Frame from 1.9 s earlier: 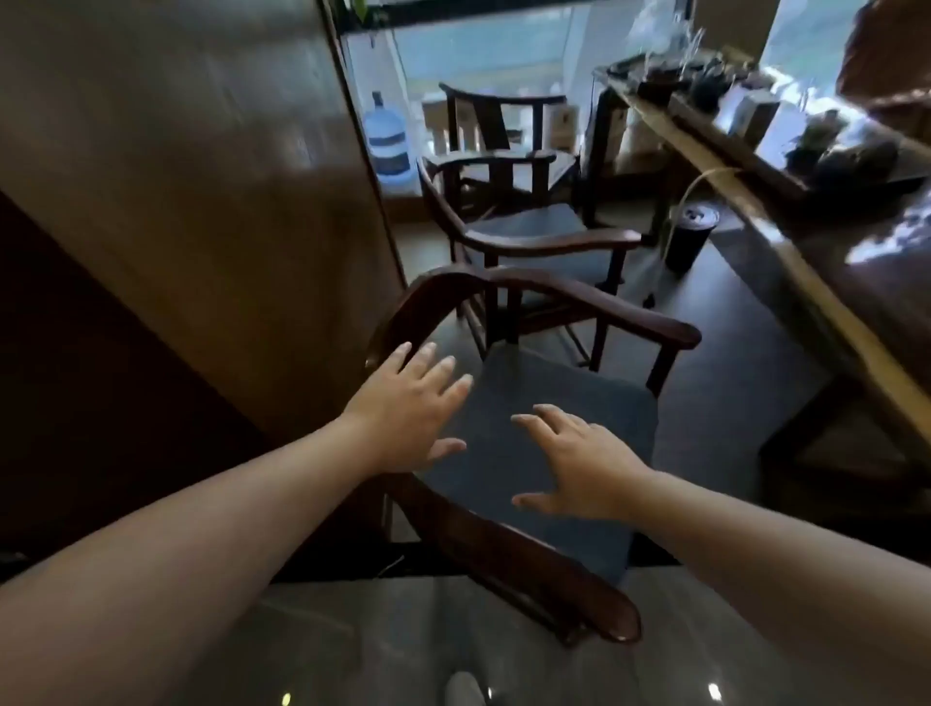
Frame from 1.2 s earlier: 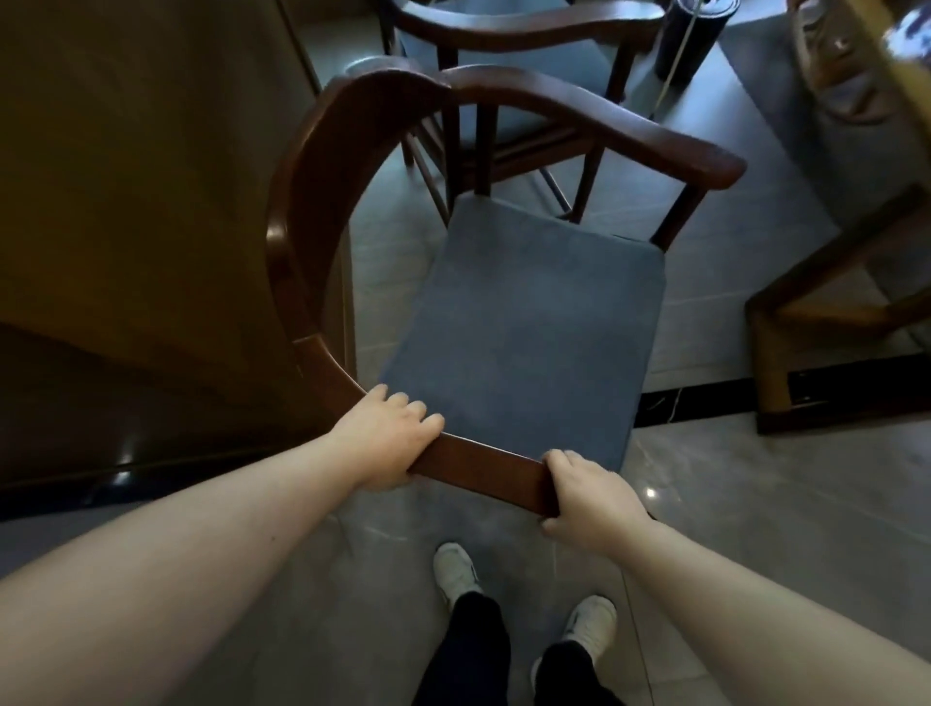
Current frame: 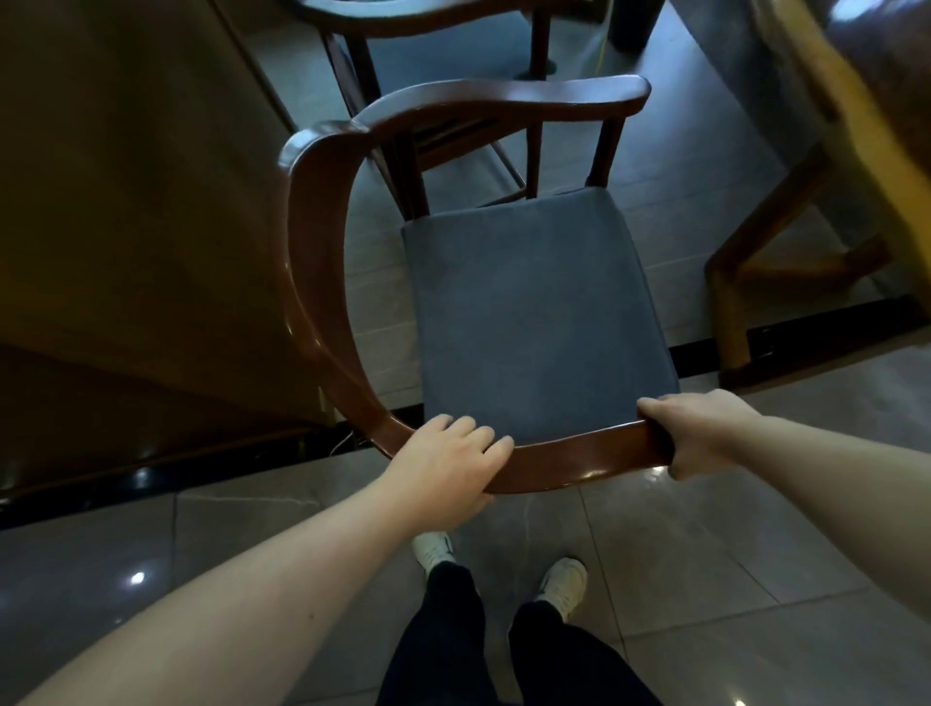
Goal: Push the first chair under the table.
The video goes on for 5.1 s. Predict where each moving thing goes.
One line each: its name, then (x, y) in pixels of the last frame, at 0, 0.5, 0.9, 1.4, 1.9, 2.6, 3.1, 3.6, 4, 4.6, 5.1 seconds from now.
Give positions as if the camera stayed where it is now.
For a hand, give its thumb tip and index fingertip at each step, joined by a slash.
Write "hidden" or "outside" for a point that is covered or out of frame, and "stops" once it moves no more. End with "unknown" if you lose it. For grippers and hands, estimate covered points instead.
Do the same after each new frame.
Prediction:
wooden armchair with blue-grey cushion: (502, 310) (487, 309) (435, 296) (443, 294) (520, 322) (524, 299) (517, 271) (537, 228) (548, 243) (594, 275) (626, 280)
left hand: (499, 489)/(511, 434) (393, 384)/(410, 345) (284, 347)/(325, 290) (306, 306)/(346, 271) (399, 387)/(403, 350) (366, 322)/(412, 305) (388, 254)/(403, 259) (420, 184)/(437, 190) (455, 312)/(475, 305) (502, 352)/(511, 341) (514, 307)/(525, 312)
right hand: (667, 468)/(645, 427) (612, 484)/(609, 420) (382, 456)/(421, 387) (386, 475)/(402, 455) (539, 537)/(538, 508) (469, 494)/(495, 436) (454, 416)/(468, 389) (453, 344)/(479, 320) (637, 462)/(681, 475) (689, 400)/(670, 425) (738, 416)/(727, 438)

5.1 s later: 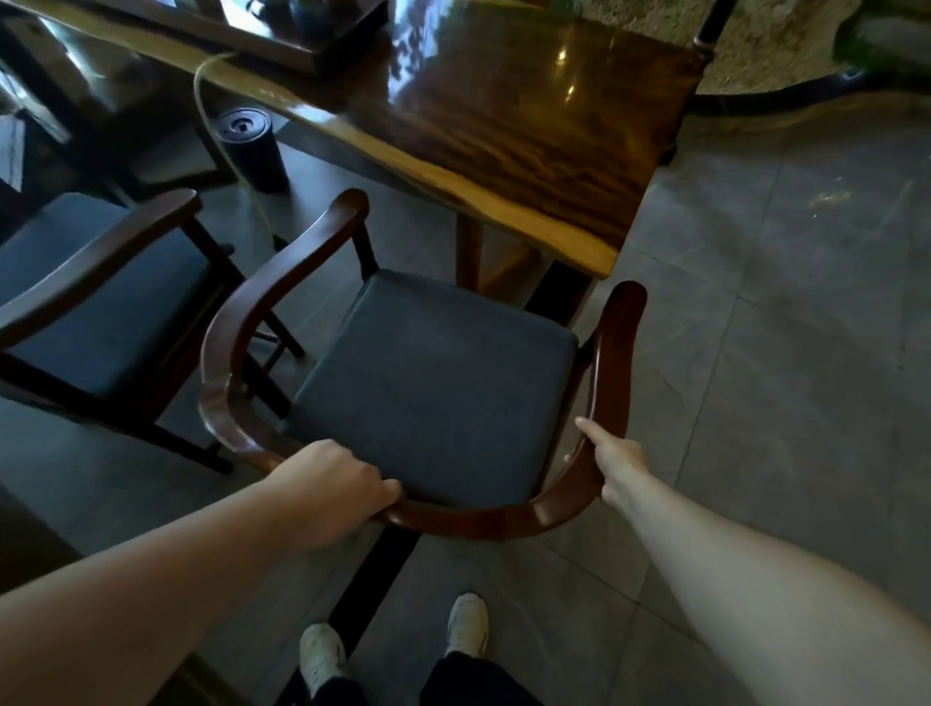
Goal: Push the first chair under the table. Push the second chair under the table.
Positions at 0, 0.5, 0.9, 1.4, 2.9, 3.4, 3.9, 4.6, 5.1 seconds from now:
wooden armchair with blue-grey cushion: (432, 393) (424, 373) (426, 381) (143, 254) stops
wooden armchair with blue-grey cushion: (99, 298) (99, 298) (99, 298) (99, 298) (31, 282) (64, 297) (67, 301) (88, 295) (118, 282)
left hand: (375, 497)/(385, 489) (333, 447)/(346, 443) (346, 469)/(363, 464) (255, 455)/(257, 394) outside outside outside outside outside
right hand: (570, 421)/(577, 438) (548, 410)/(552, 427) (562, 412)/(568, 435) (403, 402)/(402, 341) outside outside/(24, 306) (16, 303)/(73, 296) (52, 284)/(87, 284) (91, 273)/(130, 279)

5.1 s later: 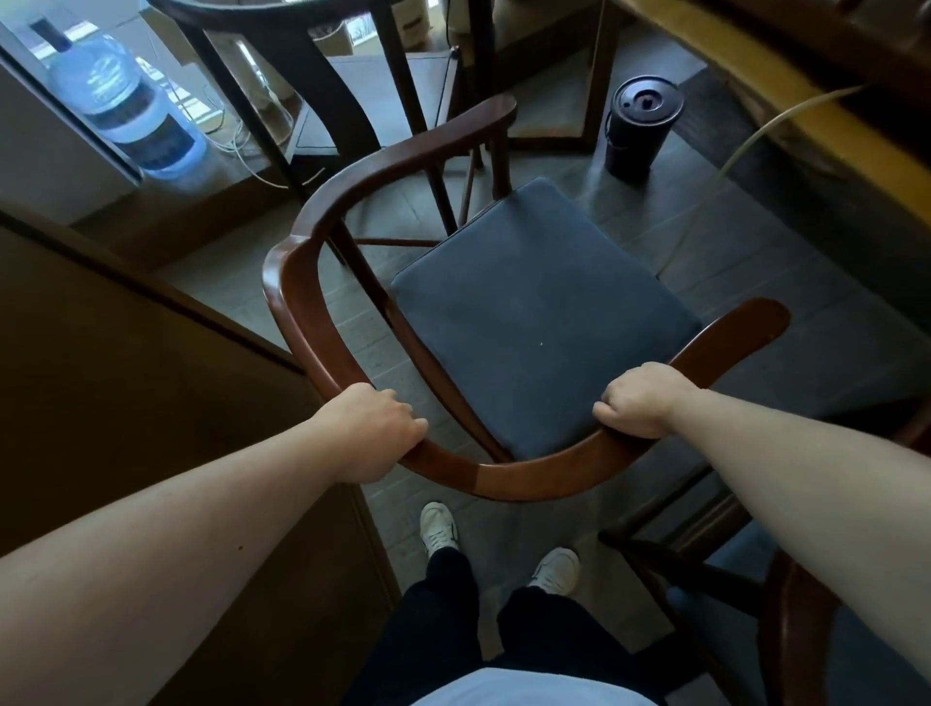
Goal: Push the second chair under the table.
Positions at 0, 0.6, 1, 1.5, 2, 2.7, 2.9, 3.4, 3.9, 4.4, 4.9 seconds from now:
wooden armchair with blue-grey cushion: (524, 320) (491, 297) (481, 289) (493, 253) (501, 251) (595, 278) (602, 281) (600, 273) (596, 274) (609, 275) (624, 291)
left hand: (400, 450)/(414, 436) (344, 394)/(385, 346) (313, 370)/(332, 364) (329, 279)/(346, 269) (334, 270)/(358, 265) (464, 336)/(467, 317) (471, 340)/(472, 323) (436, 322)/(480, 286) (435, 308)/(440, 281) (452, 286)/(449, 271) (466, 329)/(480, 300)
right hand: (591, 400)/(621, 416) (456, 469)/(482, 432) (449, 502)/(464, 485) (436, 409)/(450, 403) (438, 406)/(463, 397) (622, 475)/(631, 457) (625, 486)/(632, 465) (533, 426)/(563, 385) (535, 421)/(550, 404) (529, 410)/(542, 402) (583, 438)/(591, 427)

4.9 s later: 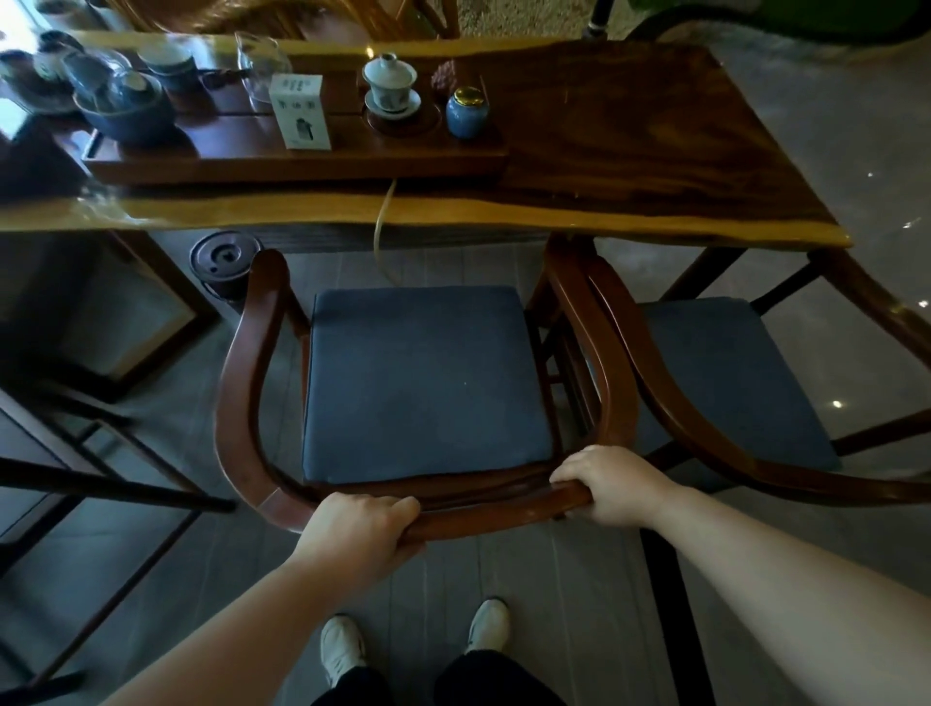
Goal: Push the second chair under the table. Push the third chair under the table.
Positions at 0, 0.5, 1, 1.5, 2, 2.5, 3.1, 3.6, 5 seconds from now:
wooden armchair with blue-grey cushion: (425, 390) (427, 392) (157, 390) stops
wooden chair with bare seat: (41, 502) (41, 502) (41, 502) (41, 502) (41, 502) (41, 502) outside outside outside
left hand: (409, 562)/(397, 532) (423, 533)/(412, 505) (305, 545)/(268, 494) outside outside outside outside outside outside
right hand: (563, 507)/(552, 494) (564, 509)/(551, 487) (382, 580)/(365, 480) (47, 572)/(10, 473) outside outside outside outside outside

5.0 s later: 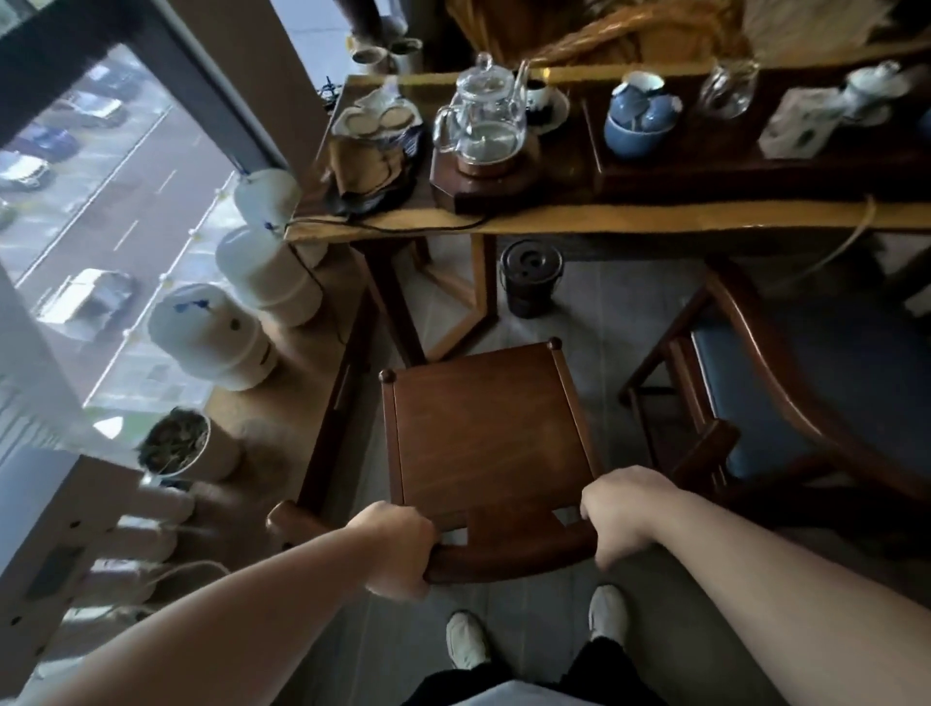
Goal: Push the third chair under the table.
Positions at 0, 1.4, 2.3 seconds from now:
wooden chair with bare seat: (487, 444) (529, 405) (534, 401)
left hand: (413, 575)/(407, 569) (441, 459)/(438, 449) (467, 458)/(471, 447)
right hand: (596, 567)/(602, 541) (636, 478)/(632, 467) (659, 463)/(659, 455)

